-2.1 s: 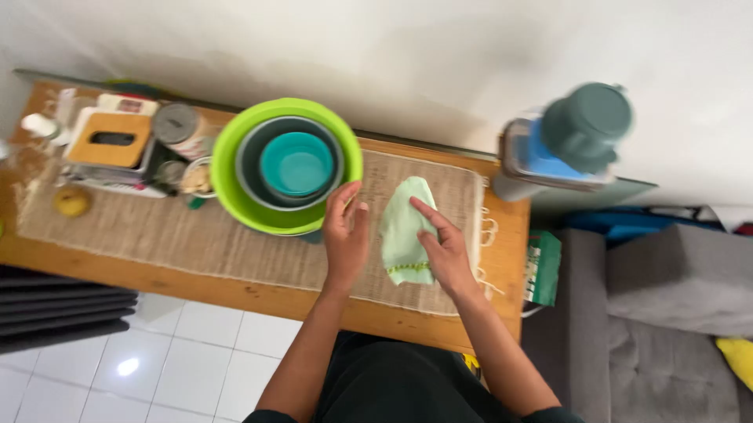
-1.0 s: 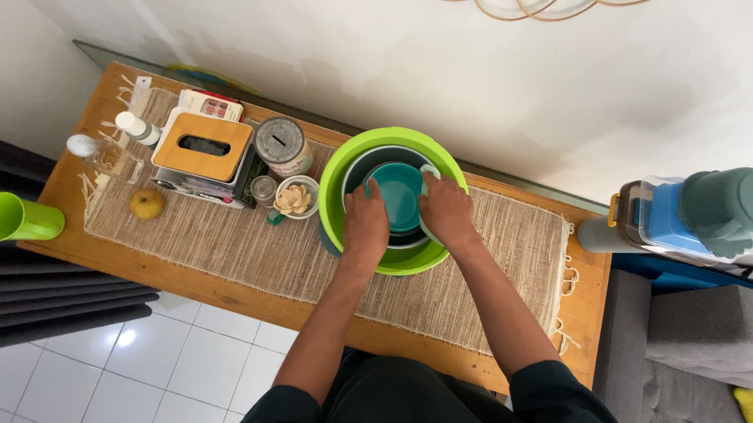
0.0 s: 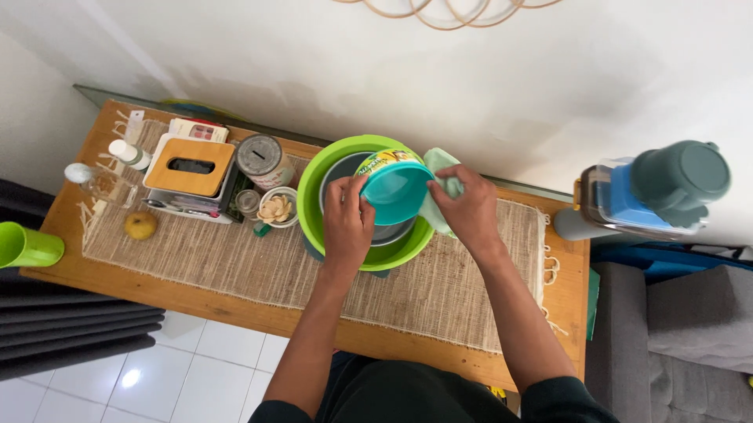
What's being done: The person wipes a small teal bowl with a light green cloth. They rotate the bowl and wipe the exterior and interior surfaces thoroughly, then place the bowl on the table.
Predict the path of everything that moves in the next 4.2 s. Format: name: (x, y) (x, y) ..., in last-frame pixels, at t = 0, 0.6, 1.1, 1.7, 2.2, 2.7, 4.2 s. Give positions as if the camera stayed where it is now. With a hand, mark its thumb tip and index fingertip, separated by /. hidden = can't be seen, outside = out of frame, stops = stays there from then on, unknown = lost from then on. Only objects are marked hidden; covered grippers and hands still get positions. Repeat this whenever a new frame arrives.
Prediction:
small teal bowl with label: (394, 188) (498, 230) (523, 236) (489, 263) (505, 241) (434, 191) (448, 210)
light green cloth: (441, 188) (528, 241) (546, 255) (506, 292) (522, 274) (461, 231) (484, 221)
clear round plastic lid: hidden hidden hidden hidden (486, 255) (401, 223) (368, 210)
left hand: (359, 198)/(365, 173) (444, 222)/(459, 204) (510, 241)/(512, 234) (484, 255)/(485, 251) (492, 264)/(492, 251) (384, 235)/(384, 234) (434, 212)/(438, 216)
right hand: (432, 184)/(437, 176) (525, 234)/(535, 232) (535, 261)/(546, 261) (506, 273)/(513, 269) (524, 254)/(533, 251) (466, 207)/(475, 202) (469, 231)/(475, 227)

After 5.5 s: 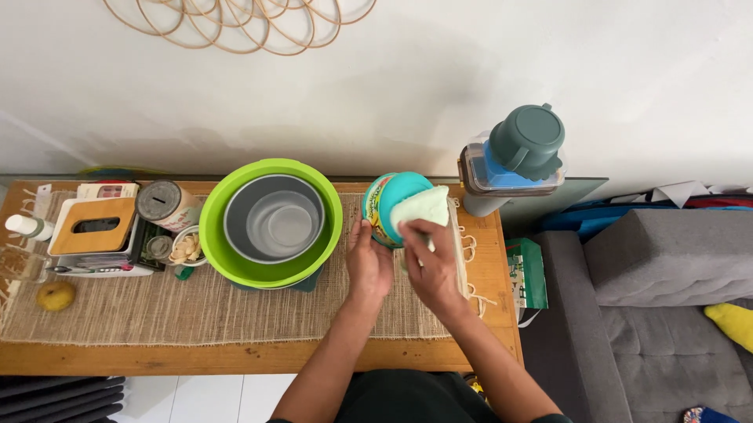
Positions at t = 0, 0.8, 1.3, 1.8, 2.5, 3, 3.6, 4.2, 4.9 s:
small teal bowl with label: (397, 206) (404, 214) (409, 211) (406, 215) (383, 224) (392, 226) (393, 226) (413, 223) (406, 214)
light green cloth: (421, 213) (407, 226) (410, 227) (412, 233) (403, 227) (387, 232) (387, 232) (417, 229) (435, 220)
left hand: (365, 221)/(365, 206) (370, 228)/(372, 212) (373, 225)/(377, 209) (370, 231)/(374, 214) (366, 240)/(367, 223) (357, 243)/(359, 224) (361, 241)/(361, 222) (384, 238)/(383, 218) (383, 232)/(385, 214)
right hand: (406, 240)/(397, 227) (399, 244)/(394, 232) (404, 248)/(392, 243) (408, 251)/(396, 240) (407, 227)/(388, 211) (388, 245)/(369, 230) (388, 245)/(368, 234) (399, 236)/(394, 219) (431, 221)/(425, 194)

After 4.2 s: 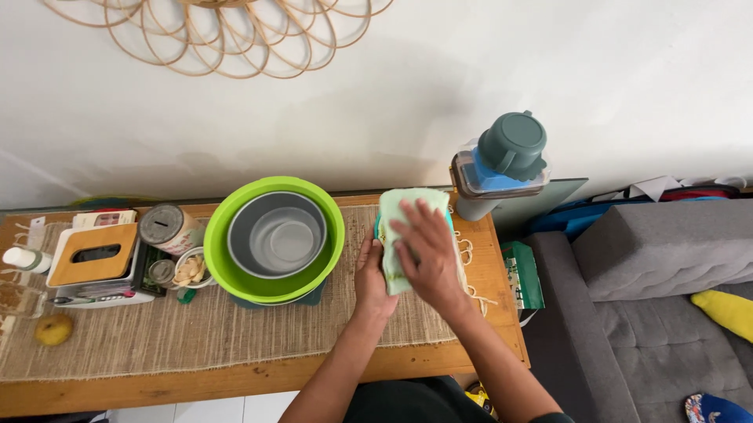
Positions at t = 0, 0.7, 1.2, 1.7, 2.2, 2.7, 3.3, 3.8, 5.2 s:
small teal bowl with label: (406, 227) (399, 219) (406, 216) (398, 202) (390, 204) (388, 205) (386, 207) (388, 208) (399, 202)
light green cloth: (411, 231) (427, 222) (417, 216) (409, 213) (417, 207) (413, 209) (415, 213) (416, 209) (411, 218)
left hand: (379, 243)/(377, 224) (377, 238)/(378, 220) (380, 236)/(381, 219) (368, 229)/(367, 216) (361, 225)/(359, 213) (360, 227)/(355, 214) (359, 227)/(355, 213) (364, 229)/(359, 214) (369, 229)/(367, 215)
right hand: (394, 239)/(388, 223) (423, 223)/(416, 197) (400, 229)/(396, 211) (395, 229)/(395, 224) (411, 220)/(405, 203) (404, 224)/(406, 191) (411, 224)/(408, 218) (414, 217)/(409, 211) (395, 237)/(391, 233)

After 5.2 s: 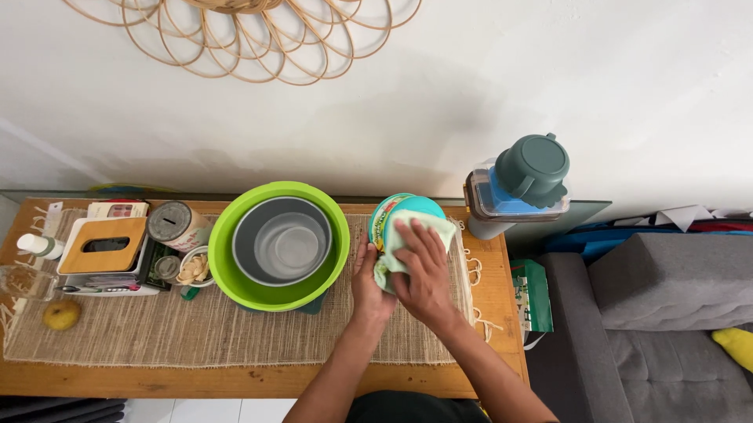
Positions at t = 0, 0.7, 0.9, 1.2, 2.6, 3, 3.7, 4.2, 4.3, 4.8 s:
small teal bowl with label: (405, 221) (402, 223) (395, 224) (405, 219) (397, 225) (404, 220) (395, 223) (398, 225) (400, 223) (424, 227)
left hand: (372, 246)/(371, 231) (369, 244)/(372, 228) (367, 243)/(369, 227) (371, 241)/(371, 224) (371, 244)/(372, 227) (369, 246)/(371, 228) (367, 244)/(366, 226) (374, 245)/(375, 226) (373, 245)/(373, 227) (383, 250)/(392, 234)
right hand: (395, 261)/(391, 257) (392, 253)/(390, 242) (411, 238)/(410, 232) (391, 260)/(389, 254) (409, 242)/(410, 235) (399, 260)/(390, 251) (415, 238)/(410, 232) (405, 243)/(401, 237) (417, 237)/(416, 230) (384, 267)/(379, 260)

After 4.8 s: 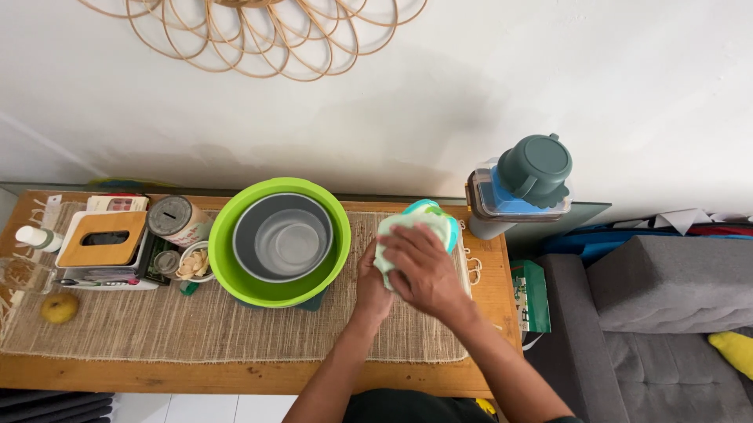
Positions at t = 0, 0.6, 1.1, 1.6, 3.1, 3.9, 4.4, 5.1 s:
small teal bowl with label: (426, 226) (403, 231) (417, 231) (404, 230) (403, 241) stops
light green cloth: (408, 239) (432, 241) (413, 241) (439, 237) (428, 241) (410, 242) (425, 239) (434, 240)
left hand: (384, 249)/(394, 233) (364, 241)/(369, 225) (383, 242)/(391, 227) (367, 235)/(375, 218) (374, 243)/(380, 228) (382, 244)/(389, 229) (371, 242)/(377, 227) (367, 243)/(374, 227)
right hand: (386, 266)/(380, 259) (454, 228)/(451, 216) (401, 255)/(394, 237) (454, 215)/(447, 205) (445, 233)/(430, 208) (411, 251)/(404, 245) (437, 235)/(430, 198) (451, 227)/(435, 216)

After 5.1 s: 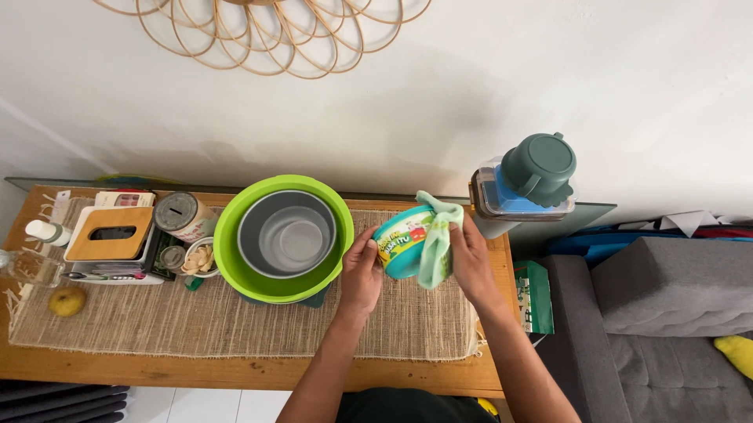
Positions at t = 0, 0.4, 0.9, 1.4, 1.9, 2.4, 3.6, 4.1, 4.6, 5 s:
small teal bowl with label: (407, 241) (406, 242) (408, 247) (410, 242) (416, 247) (412, 242) (410, 254) (406, 255) (403, 247) (405, 256)
light green cloth: (439, 239) (413, 245) (429, 241) (449, 234) (417, 245) (450, 235) (422, 250) (425, 250) (443, 242) (408, 253)
left hand: (371, 241)/(379, 226) (386, 247)/(396, 233) (384, 245)/(393, 231) (372, 240)/(380, 223) (396, 245)/(408, 232) (375, 237)/(382, 223) (394, 250)/(404, 236) (387, 252)/(395, 236) (365, 243)/(370, 228) (393, 250)/(404, 238)
right hand: (456, 226)/(440, 215) (413, 246)/(400, 230) (445, 222)/(434, 204) (465, 219)/(449, 204) (414, 248)/(403, 234) (461, 225)/(448, 211) (431, 240)/(421, 227) (435, 235)/(429, 214) (450, 225)/(436, 218) (403, 254)/(397, 243)

